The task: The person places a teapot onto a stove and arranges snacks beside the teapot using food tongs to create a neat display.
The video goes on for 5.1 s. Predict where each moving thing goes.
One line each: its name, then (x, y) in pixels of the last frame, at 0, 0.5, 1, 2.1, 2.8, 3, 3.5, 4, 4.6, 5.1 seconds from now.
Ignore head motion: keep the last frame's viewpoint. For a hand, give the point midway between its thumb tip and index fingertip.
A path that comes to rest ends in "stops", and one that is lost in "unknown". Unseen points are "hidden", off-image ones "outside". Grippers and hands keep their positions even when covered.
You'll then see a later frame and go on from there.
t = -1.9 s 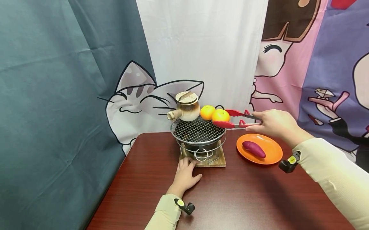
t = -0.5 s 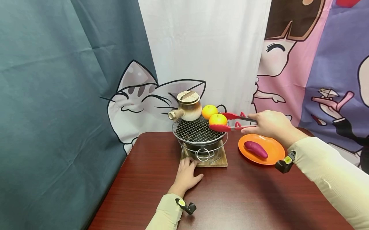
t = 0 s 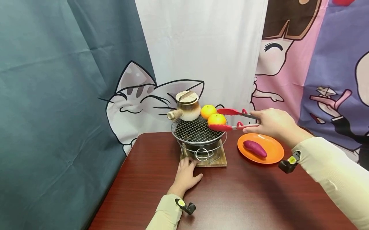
red-tipped metal tongs: (240, 121) (254, 115) (269, 122) (278, 149) (278, 153) (279, 152) (283, 142) (283, 126) (277, 111) (263, 110)
purple sweet potato: (255, 148) (255, 148) (255, 148) (255, 148) (255, 148) (256, 147) (258, 136) (255, 120) (247, 105) (233, 106)
right hand: (247, 121) (261, 118) (277, 124) (285, 151) (285, 155) (286, 154) (291, 144) (291, 128) (285, 111) (271, 110)

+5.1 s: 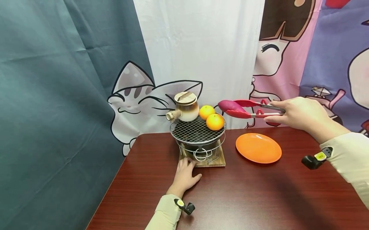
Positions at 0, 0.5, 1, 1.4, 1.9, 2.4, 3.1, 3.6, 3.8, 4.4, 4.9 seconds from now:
red-tipped metal tongs: (261, 111) (249, 112) (238, 116) (228, 120) (220, 126) (216, 128) (216, 123) (231, 105) (242, 104) (272, 107) (289, 117)
purple sweet potato: (231, 107) (220, 109) (210, 114) (201, 120) (197, 127) (194, 130) stops
right hand: (268, 110) (256, 112) (244, 116) (233, 121) (227, 127) (221, 129) (222, 124) (237, 106) (247, 104) (280, 107) (300, 120)

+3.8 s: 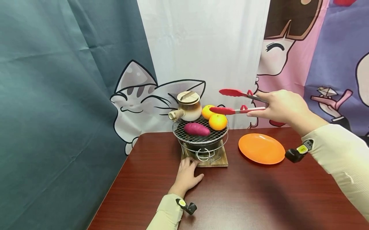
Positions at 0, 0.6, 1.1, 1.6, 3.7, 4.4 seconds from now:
red-tipped metal tongs: (246, 104) (276, 107) (294, 117) (306, 132) (311, 153) hidden
right hand: (251, 104) (285, 108) (305, 121) (318, 140) (320, 160) unknown

